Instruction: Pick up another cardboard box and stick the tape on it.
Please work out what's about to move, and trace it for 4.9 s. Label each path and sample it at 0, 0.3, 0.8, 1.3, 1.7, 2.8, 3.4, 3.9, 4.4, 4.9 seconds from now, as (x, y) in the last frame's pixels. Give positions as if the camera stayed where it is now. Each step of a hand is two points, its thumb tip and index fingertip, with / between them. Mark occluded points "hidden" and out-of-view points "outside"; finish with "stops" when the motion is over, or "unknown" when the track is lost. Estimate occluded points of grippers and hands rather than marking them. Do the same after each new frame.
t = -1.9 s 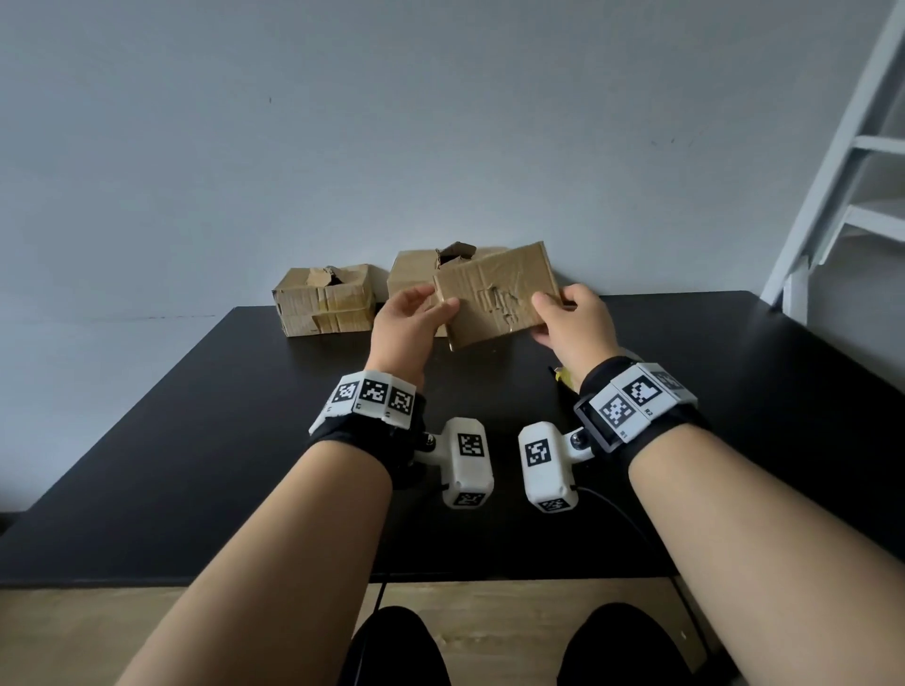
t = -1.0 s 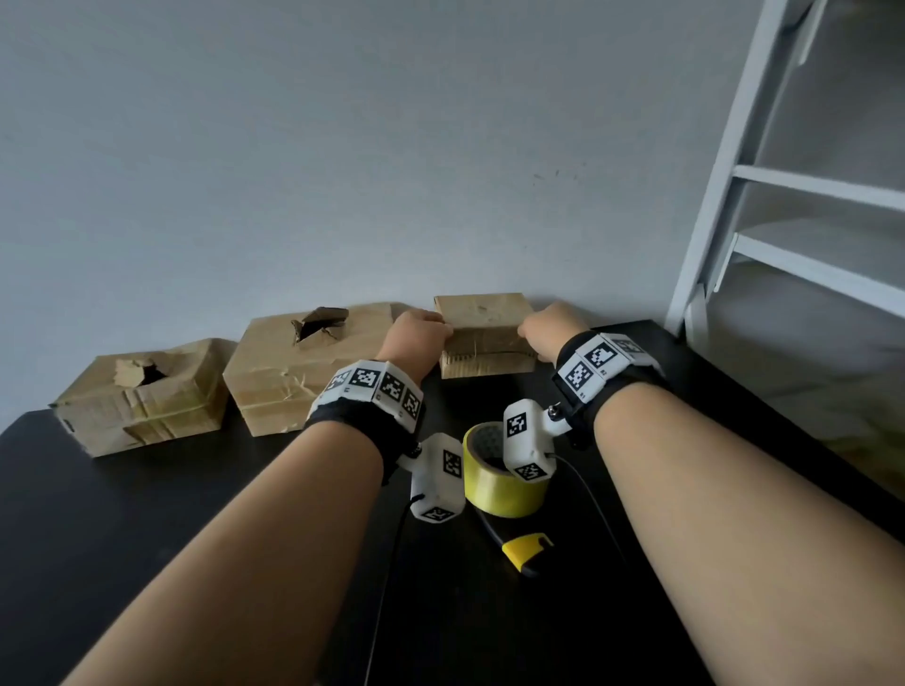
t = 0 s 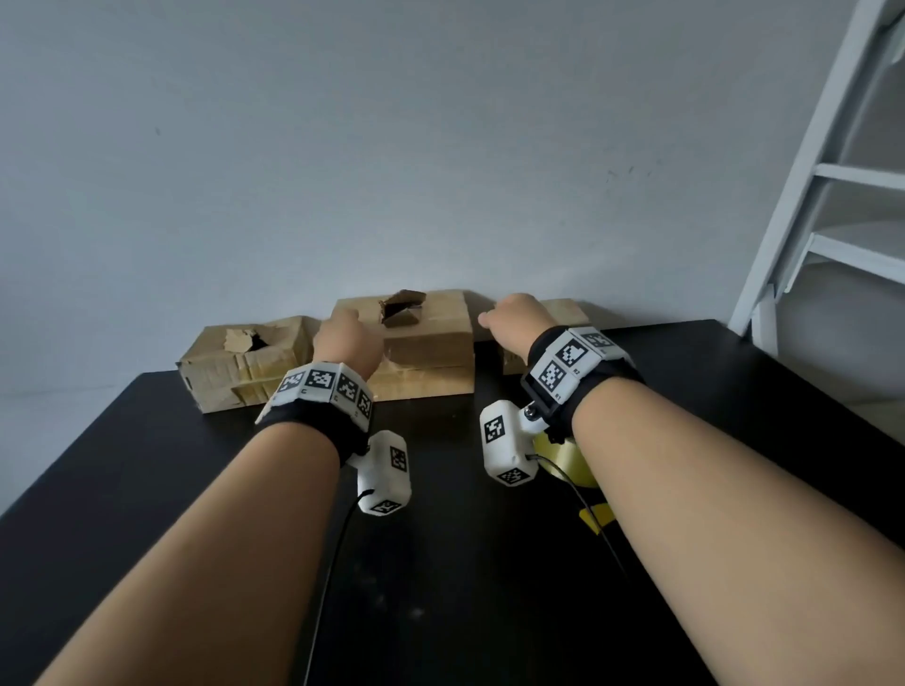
large cardboard box with torn hole: (410, 345) (401, 349) (394, 380) (384, 433) (369, 434) (362, 436) (359, 439) (370, 447) (375, 443) (356, 491)
left hand: (361, 331)/(357, 316) (336, 350)/(339, 337) (321, 405)/(308, 372) (387, 411)/(285, 387) (351, 413)/(264, 377) (365, 405)/(267, 377) (366, 401)/(368, 349) (383, 390)/(396, 351) (398, 382)/(404, 357) (386, 400)/(396, 376)
right hand: (488, 322)/(489, 329) (456, 331)/(462, 349) (471, 386)/(496, 359) (442, 428)/(500, 388) (416, 405)/(490, 384) (401, 412)/(481, 338) (409, 403)/(407, 361) (442, 384)/(428, 359) (444, 371)/(427, 356) (473, 391)/(458, 366)

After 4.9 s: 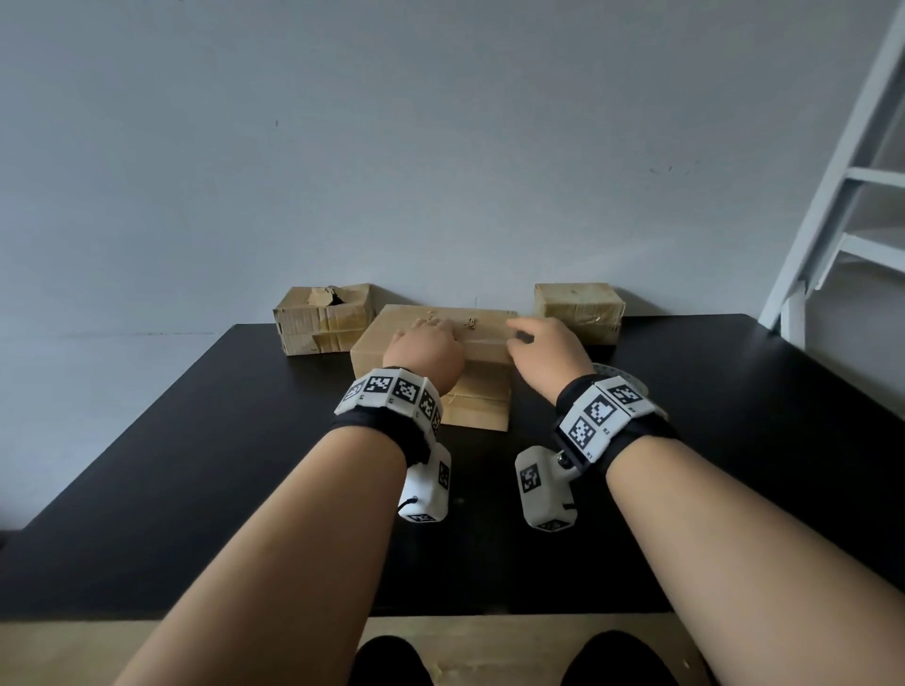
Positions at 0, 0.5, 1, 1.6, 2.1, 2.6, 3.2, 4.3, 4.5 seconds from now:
yellow tape roll: (625, 378) (604, 401) (594, 337) (533, 315) (539, 321) (508, 295) (468, 285) (463, 276) (459, 276)
left hand: (445, 340)/(452, 327) (519, 353)/(526, 337) (518, 328)/(527, 304) (508, 309)/(509, 269) (514, 299)/(516, 280) (491, 270)/(479, 304) (477, 287)/(468, 313) (461, 301)/(459, 297) (448, 289)/(448, 289)
right hand: (517, 337)/(505, 320) (598, 388)/(592, 389) (607, 351)/(583, 334) (545, 334)/(524, 319) (542, 326)/(527, 324) (510, 291)/(503, 291) (490, 298)/(482, 307) (481, 302)/(478, 313) (476, 311)/(464, 308)

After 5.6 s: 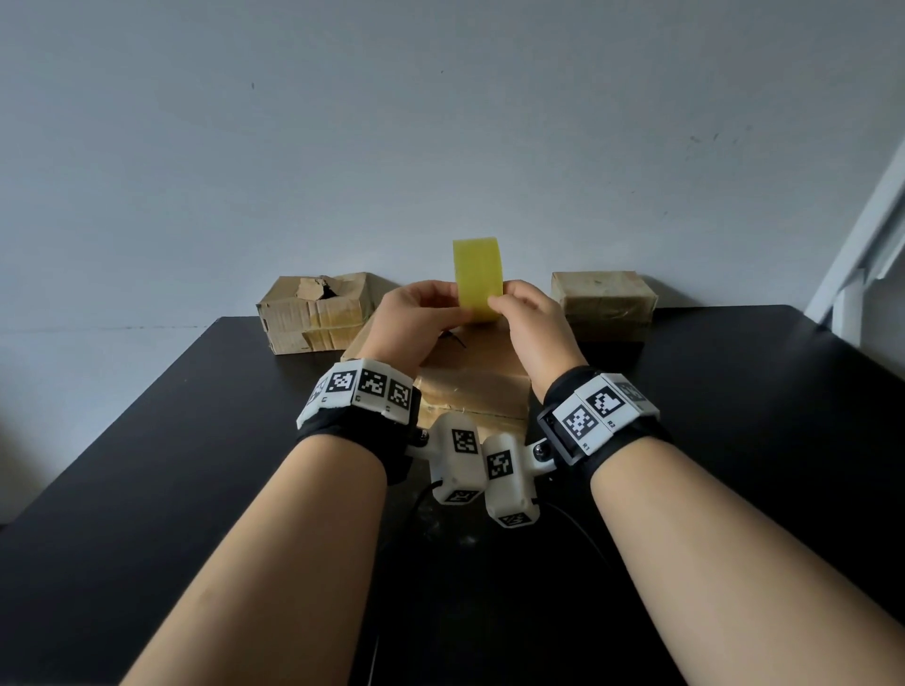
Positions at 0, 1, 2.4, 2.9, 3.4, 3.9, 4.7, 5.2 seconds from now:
left hand: (475, 316)/(471, 303) (479, 316)/(477, 306) (477, 321)/(474, 304) (473, 307)/(467, 289) (483, 315)/(477, 309) (477, 298)/(471, 297) stops

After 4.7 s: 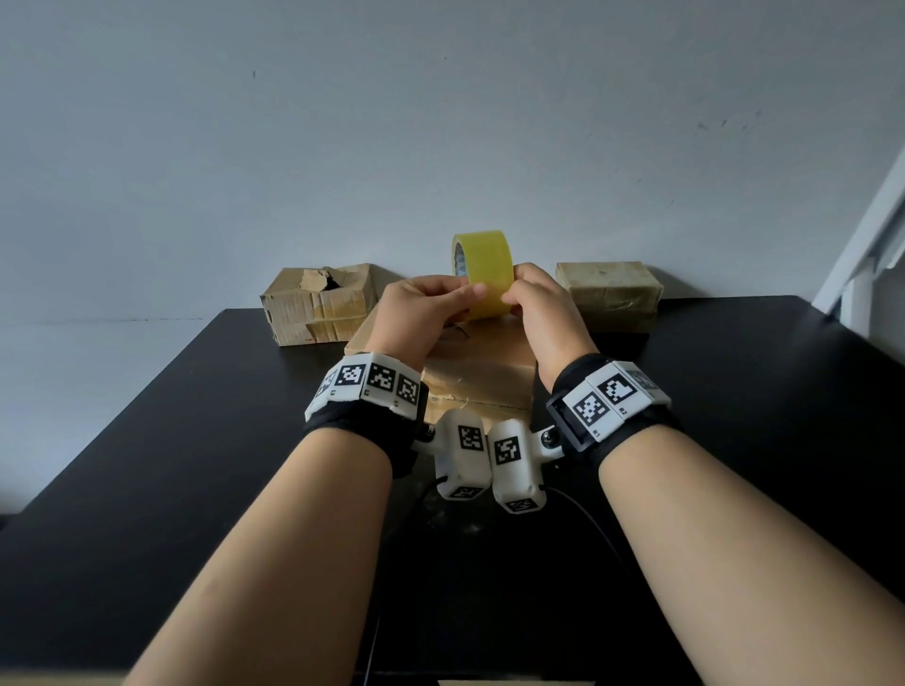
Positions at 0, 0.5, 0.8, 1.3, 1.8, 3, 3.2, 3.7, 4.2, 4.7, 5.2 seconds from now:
yellow tape roll: (482, 272) (485, 274) (485, 274) (478, 268) (498, 265) (511, 282) (515, 283) (511, 292) (505, 290) (511, 300) (493, 295)
left hand: (486, 290)/(477, 294) (483, 286)/(476, 293) (482, 286)/(475, 291) (460, 277)/(463, 276) (467, 257)/(479, 244) (465, 257)/(471, 258) (478, 256)/(481, 231) (486, 246)/(489, 255) (460, 259)/(471, 268) (479, 264)/(474, 235) (443, 256)/(446, 266)
right hand: (503, 298)/(491, 294) (501, 286)/(501, 300) (501, 309)/(492, 304) (497, 303)/(487, 298) (509, 271)/(494, 269) (528, 273)/(509, 269) (528, 274)/(512, 271) (515, 279)/(501, 272) (508, 272)/(508, 274) (507, 248)/(530, 291) (505, 298)/(517, 314)

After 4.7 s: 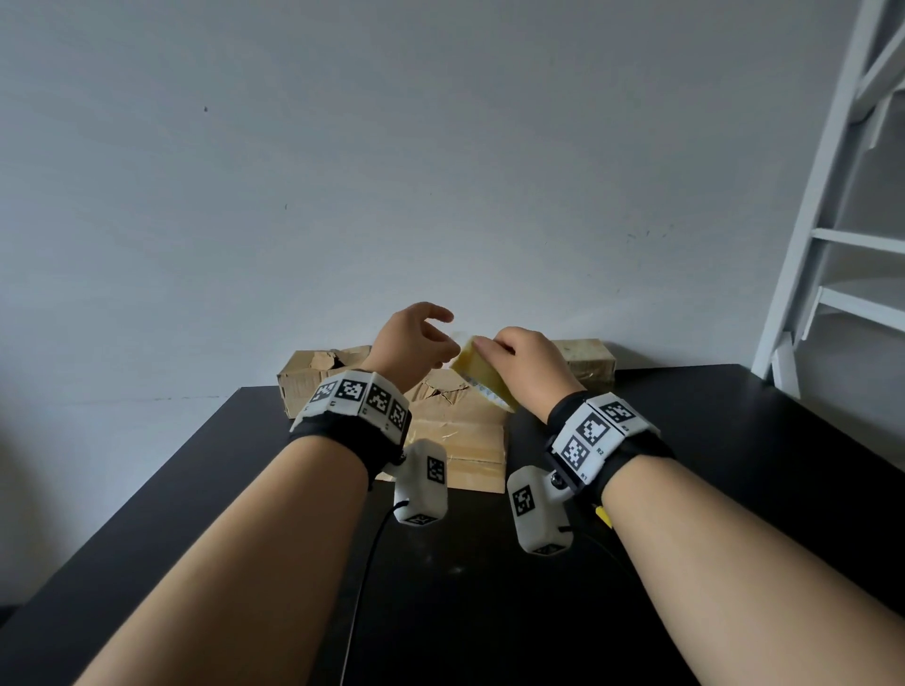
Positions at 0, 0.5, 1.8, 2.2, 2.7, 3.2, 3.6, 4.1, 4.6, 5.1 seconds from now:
yellow tape roll: (481, 373) (467, 369) (478, 370) (450, 377) (447, 379) (446, 380) (454, 367) (466, 370) (500, 383) (513, 379)
left hand: (455, 347)/(452, 325) (428, 341)/(431, 348) (323, 341)/(335, 350) (332, 382)/(329, 384) (354, 395)/(349, 405) (347, 379)/(353, 386) (402, 386)/(403, 390) (397, 394)/(404, 375) (408, 384)/(407, 372) (430, 385)/(429, 395)
right hand: (476, 335)/(495, 366) (475, 372)/(485, 384) (448, 336)/(472, 341) (444, 340)/(444, 344) (442, 347)/(444, 348) (440, 350)/(440, 350) (437, 321)/(461, 338) (446, 330)/(457, 331) (497, 346)/(497, 348) (494, 335)/(514, 346)

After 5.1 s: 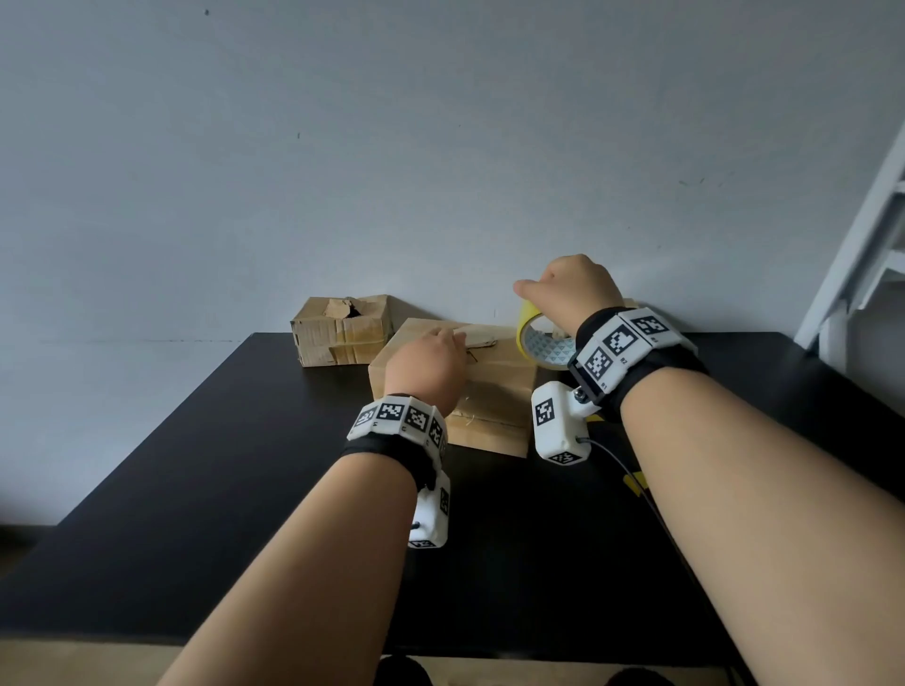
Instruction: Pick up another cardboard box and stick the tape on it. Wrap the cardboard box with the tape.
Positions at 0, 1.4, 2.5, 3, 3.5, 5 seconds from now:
yellow tape roll: (544, 337) (555, 387) (561, 388) (556, 405) (547, 408) (547, 408)
yellow and black utility knife: (631, 478) (631, 478) (631, 478) (631, 478) (631, 478) (563, 430)
left hand: (453, 339)/(451, 349) (495, 357)/(495, 343) (507, 361)/(511, 349) (519, 348)/(500, 363) (516, 359)/(508, 350) (509, 370)/(517, 359)
right hand: (527, 288)/(549, 300) (552, 339)/(553, 345) (557, 343)/(561, 361) (558, 355)/(554, 376) (605, 389)/(601, 397) (548, 391)/(539, 389)

